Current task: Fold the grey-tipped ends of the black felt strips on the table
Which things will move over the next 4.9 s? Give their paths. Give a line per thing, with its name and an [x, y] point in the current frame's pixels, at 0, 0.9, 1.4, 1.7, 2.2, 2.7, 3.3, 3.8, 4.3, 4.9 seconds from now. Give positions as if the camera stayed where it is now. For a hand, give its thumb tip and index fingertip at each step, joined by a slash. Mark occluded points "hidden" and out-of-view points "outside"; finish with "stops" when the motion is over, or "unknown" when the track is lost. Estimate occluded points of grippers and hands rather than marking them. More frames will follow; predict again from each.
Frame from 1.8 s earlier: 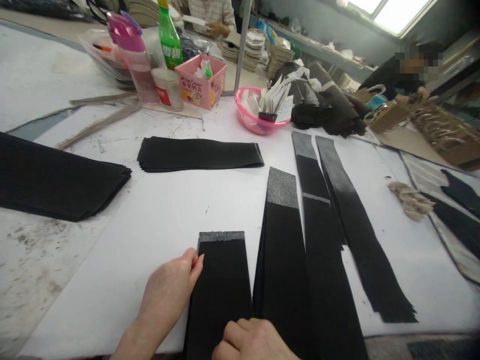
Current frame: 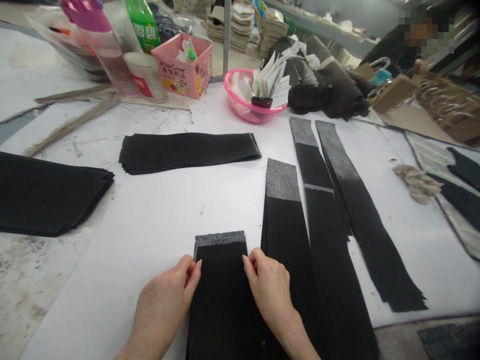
black felt strip with grey tip: [223, 298] [223, 301] [223, 300] [223, 300] [223, 298] [224, 302] [223, 309] [224, 311] [223, 312] [224, 320]
left hand: [197, 265]/[188, 282] [196, 263]/[189, 279] [197, 265]/[188, 282] [197, 265]/[188, 282] [197, 265]/[188, 282] [197, 264]/[189, 281] [197, 262]/[200, 248] [205, 266]/[222, 247] [201, 266]/[217, 247] [200, 261]/[209, 253]
right hand: [249, 256]/[253, 269] [246, 256]/[252, 269] [249, 256]/[252, 268] [248, 257]/[253, 269] [248, 256]/[252, 267] [249, 257]/[250, 256] [246, 257]/[237, 241] [243, 255]/[235, 241] [246, 258]/[234, 242] [241, 247]/[238, 239]

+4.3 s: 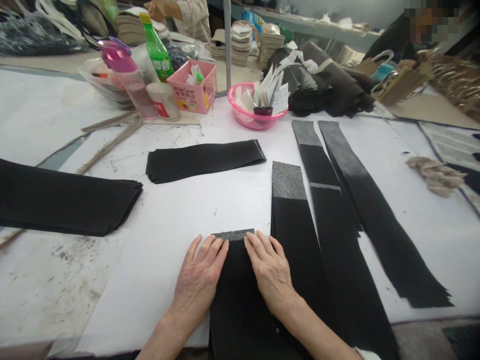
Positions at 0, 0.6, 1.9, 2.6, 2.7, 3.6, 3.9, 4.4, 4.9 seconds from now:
black felt strip with grey tip: [239, 298] [240, 304] [239, 303] [238, 299] [238, 298] [239, 304] [239, 308] [242, 310] [243, 306]
left hand: [218, 259]/[230, 243] [217, 254]/[224, 248] [219, 241]/[218, 243] [217, 245]/[223, 237] [217, 245]/[223, 238] [210, 250]/[219, 239] [208, 251]/[216, 240] [220, 251]/[228, 239] [223, 251]/[233, 237]
right hand: [257, 252]/[245, 238] [252, 242]/[249, 235] [232, 237]/[232, 237] [233, 239]/[228, 237] [233, 239]/[228, 237] [232, 242]/[226, 238] [233, 243]/[227, 238] [239, 240]/[237, 238] [241, 240]/[238, 239]

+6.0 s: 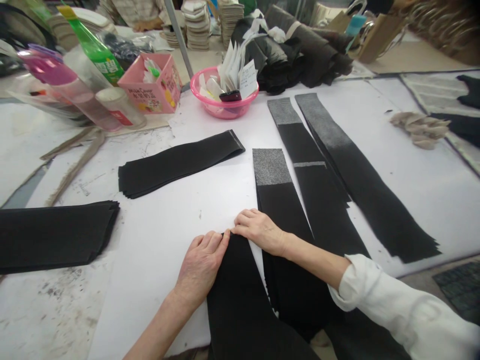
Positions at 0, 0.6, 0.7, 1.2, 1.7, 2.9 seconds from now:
left hand: [218, 248]/[229, 231] [220, 245]/[232, 230] [221, 246]/[233, 230] [221, 246]/[235, 230] [223, 246]/[236, 229] [197, 257]/[209, 239]
right hand: [236, 232]/[235, 231] [241, 231]/[238, 230] [243, 230]/[239, 230] [250, 227]/[240, 228] [248, 233]/[240, 228] [244, 236]/[234, 231]

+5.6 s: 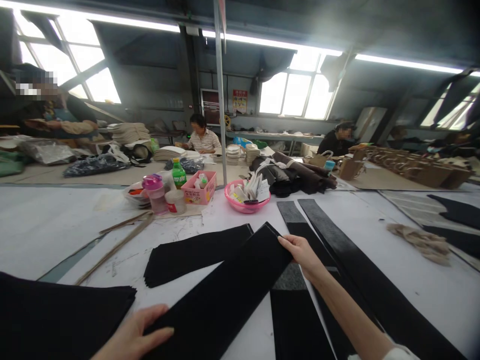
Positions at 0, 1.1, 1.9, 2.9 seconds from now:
black felt strip with grey tip: [217, 300] [204, 252] [203, 257] [203, 257]
left hand: [172, 317]/[175, 314] [171, 244]/[164, 237] outside outside
right hand: [277, 237]/[279, 247] [252, 234]/[254, 230] outside outside

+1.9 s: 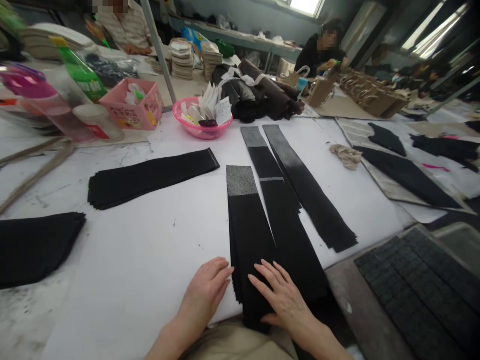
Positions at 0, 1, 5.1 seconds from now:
right hand: [265, 311]/[250, 276] [271, 322]/[261, 301] [288, 218]/[297, 214]

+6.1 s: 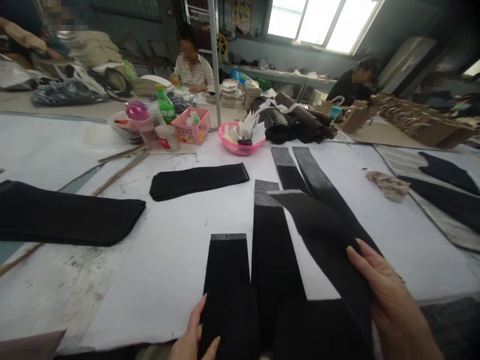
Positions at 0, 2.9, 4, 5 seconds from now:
black felt strip with narrow grey edge: [334, 255] [233, 295] [227, 284] [227, 280]
right hand: [341, 249]/[332, 238] [246, 265]/[247, 265] [246, 239]/[250, 246] [246, 239]/[249, 244]

